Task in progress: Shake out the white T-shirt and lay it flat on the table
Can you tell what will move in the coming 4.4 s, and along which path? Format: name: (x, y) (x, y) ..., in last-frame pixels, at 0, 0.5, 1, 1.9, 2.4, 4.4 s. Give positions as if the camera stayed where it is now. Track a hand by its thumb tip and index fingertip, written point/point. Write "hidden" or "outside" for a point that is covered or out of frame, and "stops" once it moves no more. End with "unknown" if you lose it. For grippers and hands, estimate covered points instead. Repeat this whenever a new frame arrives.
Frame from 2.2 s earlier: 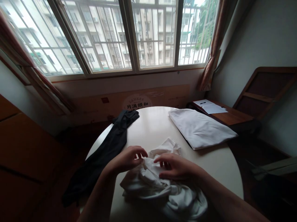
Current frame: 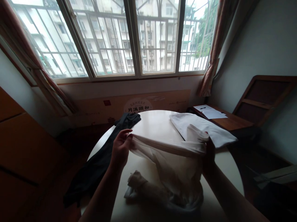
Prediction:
white T-shirt: (172, 170) (169, 179) (165, 179) (157, 181) (178, 169) (170, 150)
left hand: (134, 135)/(133, 132) (145, 174)/(142, 170) (146, 151)/(142, 155) (132, 172)/(133, 169) (132, 129)/(133, 132) unknown
right hand: (203, 133)/(196, 137) (224, 164)/(211, 188) (213, 174)/(192, 197) (171, 180)/(171, 181) (205, 135)/(210, 137) outside

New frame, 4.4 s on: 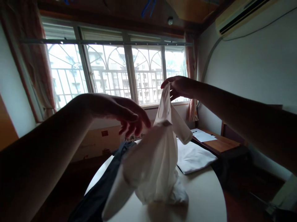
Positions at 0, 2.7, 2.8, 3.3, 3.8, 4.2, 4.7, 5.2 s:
white T-shirt: (155, 160) (156, 175) (157, 180) (156, 184) (158, 190) (155, 188) (157, 199) (157, 199)
left hand: (141, 115)/(142, 117) (131, 111)/(129, 119) (132, 121)/(132, 127) (138, 138)/(137, 139) (142, 146)/(140, 147) (140, 143)/(139, 143) (117, 184)/(118, 182) outside
right hand: (164, 89)/(162, 89) (170, 118)/(172, 121) (171, 129)/(169, 131) (163, 138)/(163, 139) (163, 144)/(163, 144) (163, 143)/(161, 141) (205, 171)/(202, 165) outside

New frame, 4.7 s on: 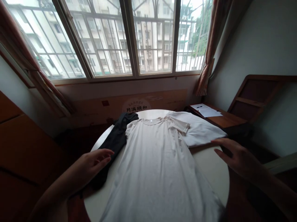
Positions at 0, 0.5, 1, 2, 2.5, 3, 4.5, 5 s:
white T-shirt: (155, 163) (155, 163) (156, 170) (157, 178) (149, 168) (149, 168) hidden (160, 143)
left hand: (111, 158)/(113, 154) outside outside unknown
right hand: (215, 150)/(210, 142) outside/(228, 202) outside outside unknown

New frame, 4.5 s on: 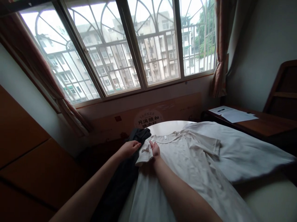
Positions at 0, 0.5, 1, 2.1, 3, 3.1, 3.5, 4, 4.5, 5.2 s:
white T-shirt: hidden (184, 171) (177, 171) (177, 174) (176, 172) (176, 173) (178, 173) (180, 174) (177, 177) (176, 178)
left hand: (141, 144)/(139, 146) (149, 159)/(153, 156) (123, 145)/(122, 146) (121, 162)/(120, 165) (122, 149)/(119, 151) (125, 145)/(120, 147) (142, 139)/(142, 138) (137, 161)/(139, 158) (137, 158)/(144, 151) (140, 151)/(144, 146)

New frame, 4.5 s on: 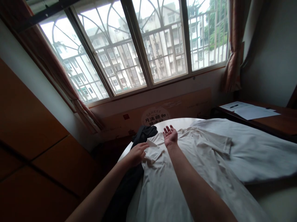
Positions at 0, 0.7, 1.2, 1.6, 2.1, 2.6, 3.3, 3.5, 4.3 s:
white T-shirt: (183, 173) (182, 174) (186, 173) (187, 175) (186, 174) (183, 174) (179, 179) (179, 179) (183, 174)
left hand: (144, 153)/(151, 147) (147, 147)/(151, 142) (150, 161)/(155, 157) (153, 162)/(152, 161) (154, 158)/(155, 152) (150, 145)/(152, 143) (160, 148)/(158, 141) (157, 148)/(158, 146) (157, 148)/(158, 143)
right hand: (170, 129)/(170, 126) (160, 141)/(158, 138) (162, 145)/(159, 140) (163, 146)/(159, 141) (163, 143)/(159, 140) (166, 134)/(162, 131) (157, 119)/(152, 117) (179, 123)/(174, 119) (225, 138)/(227, 137)

